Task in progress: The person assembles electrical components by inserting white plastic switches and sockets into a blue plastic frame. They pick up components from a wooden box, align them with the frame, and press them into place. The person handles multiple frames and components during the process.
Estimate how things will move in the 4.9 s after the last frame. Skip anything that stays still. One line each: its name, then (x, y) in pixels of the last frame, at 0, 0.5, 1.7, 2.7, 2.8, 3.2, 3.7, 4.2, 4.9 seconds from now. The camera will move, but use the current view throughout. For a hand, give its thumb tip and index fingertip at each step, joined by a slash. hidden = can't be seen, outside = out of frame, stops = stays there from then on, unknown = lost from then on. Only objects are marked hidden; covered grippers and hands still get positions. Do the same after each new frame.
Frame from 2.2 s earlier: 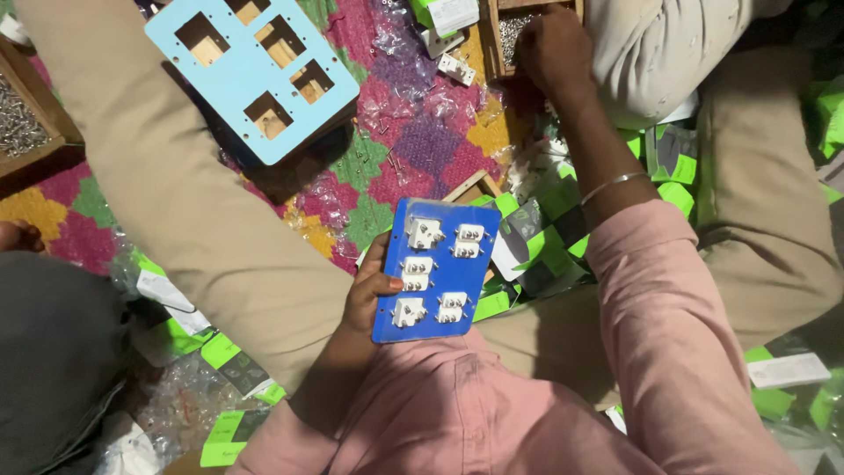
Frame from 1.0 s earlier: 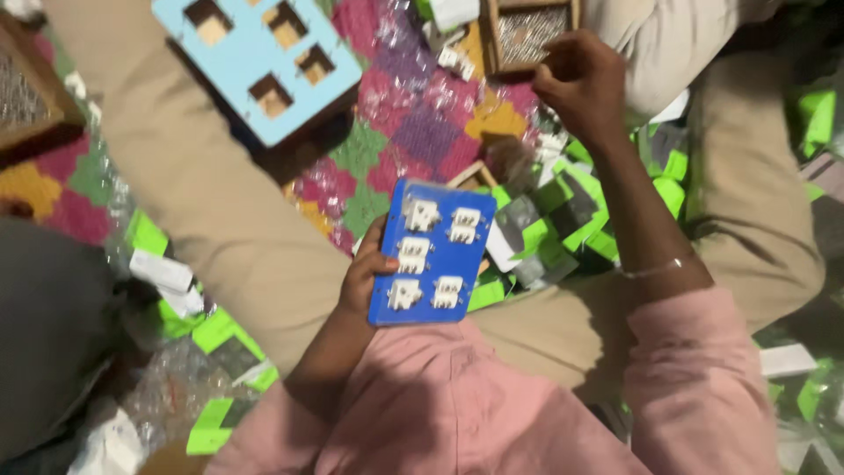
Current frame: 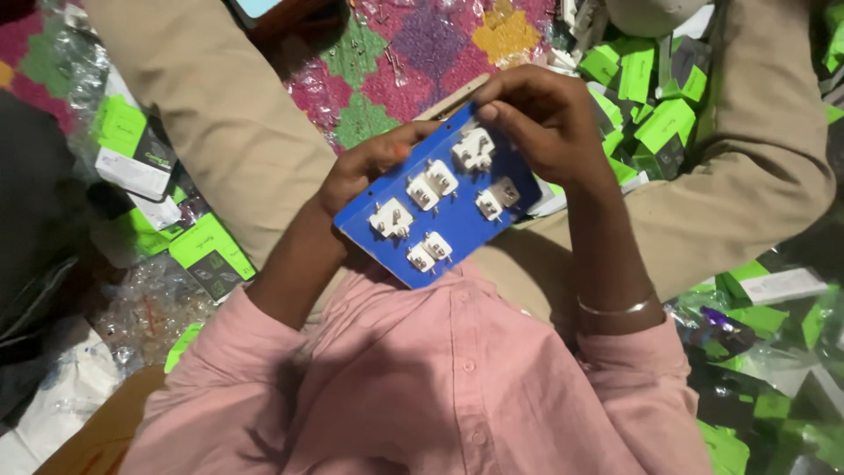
blue panel with white switches and sockets: (438, 195) (389, 124) (393, 100) (390, 112) (390, 113) (379, 112) (405, 81) (389, 67) (396, 66)
left hand: (401, 146)/(456, 132) (372, 117)/(435, 97) (361, 179)/(408, 164) (414, 203)/(450, 181) (413, 203)/(450, 181) (412, 189)/(447, 163) (460, 219)/(477, 187) (425, 147)/(436, 147) (425, 142)/(435, 138)
right hand: (485, 111)/(482, 99) (512, 105)/(513, 94) (509, 129)/(510, 118) (502, 132)/(503, 122) (500, 128)/(501, 119) (491, 133)/(491, 124) (496, 144)/(496, 133) (473, 138)/(475, 128) (455, 128)/(454, 118)

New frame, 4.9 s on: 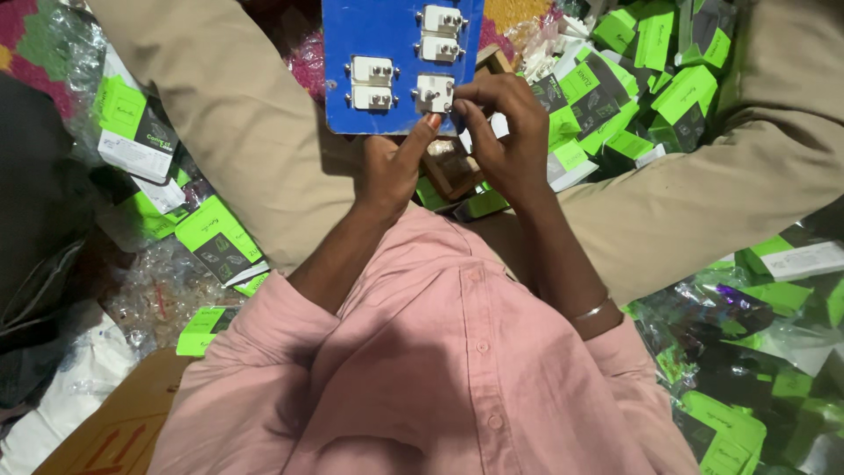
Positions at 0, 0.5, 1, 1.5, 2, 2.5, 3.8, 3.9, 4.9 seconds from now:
right hand: (462, 104)/(460, 93) (459, 108)/(459, 87) (457, 103)/(465, 89) (460, 106)/(466, 94) (455, 119)/(466, 95) (459, 128)/(470, 85) (449, 130)/(459, 88) stops

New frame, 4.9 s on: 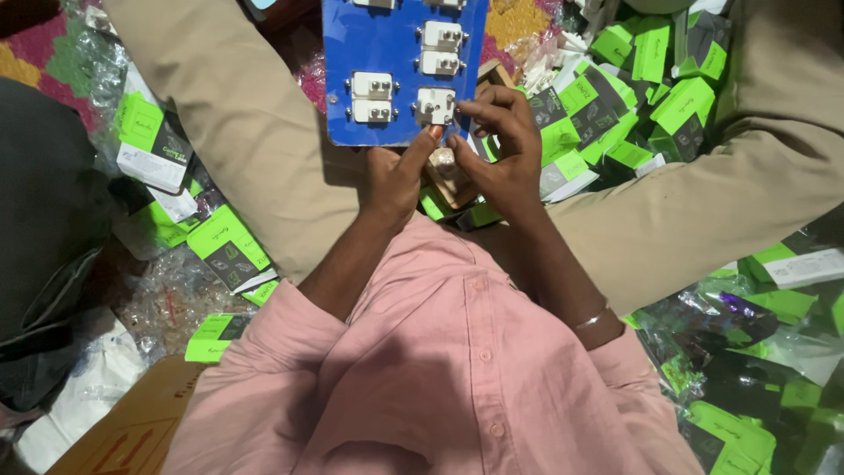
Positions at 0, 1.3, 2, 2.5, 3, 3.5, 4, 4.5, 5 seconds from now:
blue panel with white switches and sockets: (402, 50) (340, 43) (337, 47) (332, 49) (334, 51) (335, 51) (337, 50) (360, 55) (341, 49)
open wooden switchboard box: (458, 158) (458, 158) (458, 158) (458, 158) (458, 158) (458, 158) (458, 158) (490, 134) (459, 92)
green, black and white carton: hidden (481, 139) (494, 129) (490, 131) (579, 95) (586, 91) stops
clear plastic wrapper: (444, 165) (444, 165) (444, 165) (444, 165) (444, 165) (444, 165) (488, 125) (532, 83) hidden
left hand: (431, 132)/(438, 124) (390, 108)/(397, 122) (387, 109)/(393, 112) (383, 110)/(386, 107) (385, 111)/(388, 110) (384, 108)/(390, 111) (383, 111)/(387, 107) (396, 122)/(401, 126) (369, 109)/(370, 107)
right hand: (452, 141)/(463, 104) (492, 185)/(480, 107) (499, 149)/(515, 72) (507, 141)/(524, 65) (601, 112)/(602, 89) (524, 159)/(524, 135) (496, 136)/(497, 118) (515, 101)/(526, 76) (493, 81)/(507, 73)

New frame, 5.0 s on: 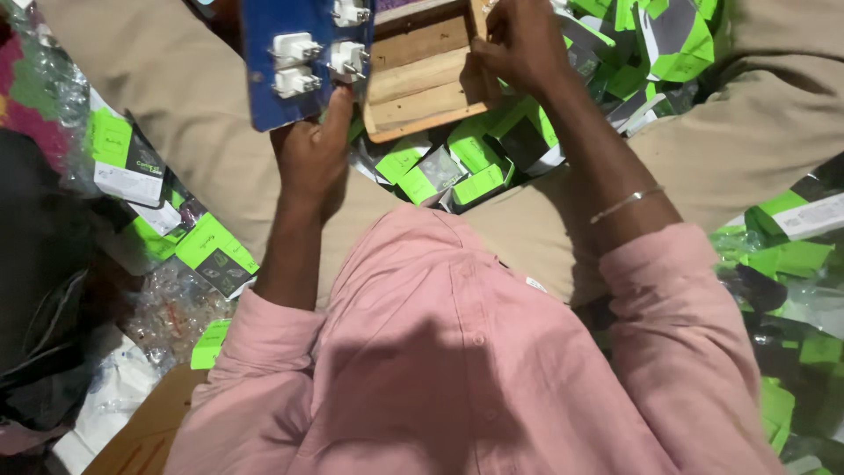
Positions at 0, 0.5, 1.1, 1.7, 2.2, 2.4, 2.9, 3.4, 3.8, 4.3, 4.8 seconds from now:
blue panel with white switches and sockets: (307, 37) (449, 84) (438, 46) (467, 61) (493, 75) (443, 47) (449, 47) (446, 64) (450, 56) (450, 82) (442, 81)
open wooden switchboard box: (425, 69) (371, 25) (346, 60) (378, 25) (397, 47) (355, 74) (376, 117) hidden hidden hidden hidden
left hand: (345, 97)/(347, 94) (387, 105)/(394, 55) (356, 63)/(337, 24) (356, 47)/(319, 5) (351, 41)/(315, 13) (345, 19)/(354, 19) (333, 28)/(366, 14) (343, 51)/(359, 19) (343, 36)/outside (345, 43)/(360, 21) (335, 42)/(352, 27)
right hand: (477, 50)/(491, 40) (534, 16)/(527, 33) (536, 4)/(535, 11) unknown

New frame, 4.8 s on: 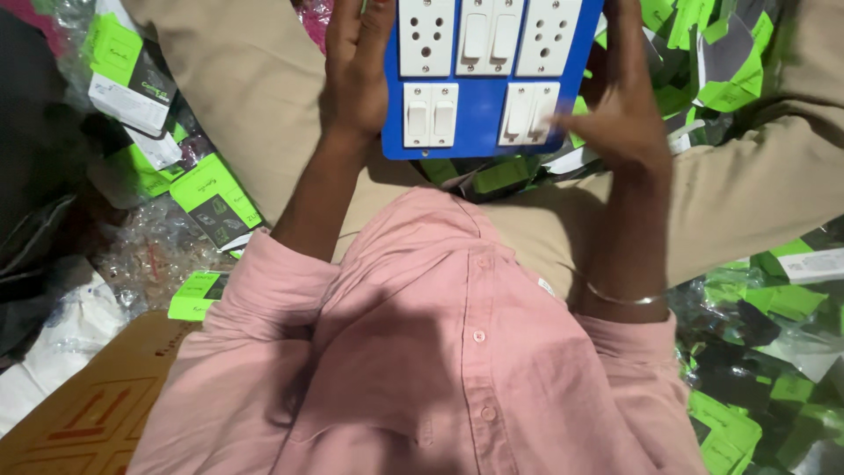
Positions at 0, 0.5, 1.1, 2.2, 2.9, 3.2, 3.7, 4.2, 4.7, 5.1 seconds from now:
blue panel with white switches and sockets: (483, 66) (486, 106) (498, 122) (441, 63) (448, 69) stops
open wooden switchboard box: hidden (484, 12) (506, 27) hidden hidden hidden hidden hidden hidden hidden
left hand: outside (392, 32)/(409, 6) (397, 58)/(414, 10) (410, 48)/outside stops
right hand: (545, 110)/outside (507, 209)/(631, 27) (515, 221)/(647, 47) (497, 100)/outside (514, 16)/(501, 23) stops

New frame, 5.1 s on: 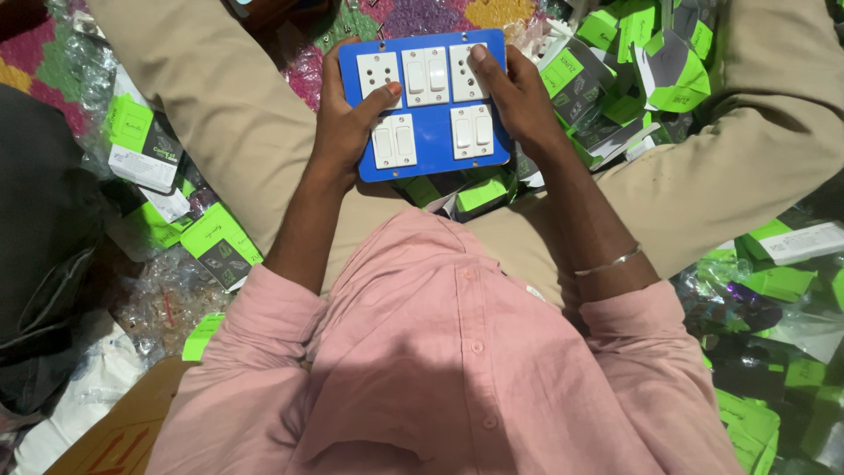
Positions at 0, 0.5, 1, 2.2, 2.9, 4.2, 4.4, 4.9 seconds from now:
blue panel with white switches and sockets: (427, 106) (427, 105) (427, 105) (463, 21) outside hidden hidden hidden
open wooden switchboard box: hidden hidden hidden (494, 86) outside hidden hidden hidden
left hand: (395, 91)/(360, 41) (395, 91)/(360, 41) (393, 91)/(361, 40) (413, 73)/(394, 37) outside outside outside outside
right hand: (479, 53)/(474, 61) (479, 53)/(474, 60) (480, 53)/(473, 61) outside (626, 46)/(615, 31) (615, 44)/(616, 18) (604, 42)/(606, 18) (510, 92)/(536, 8)

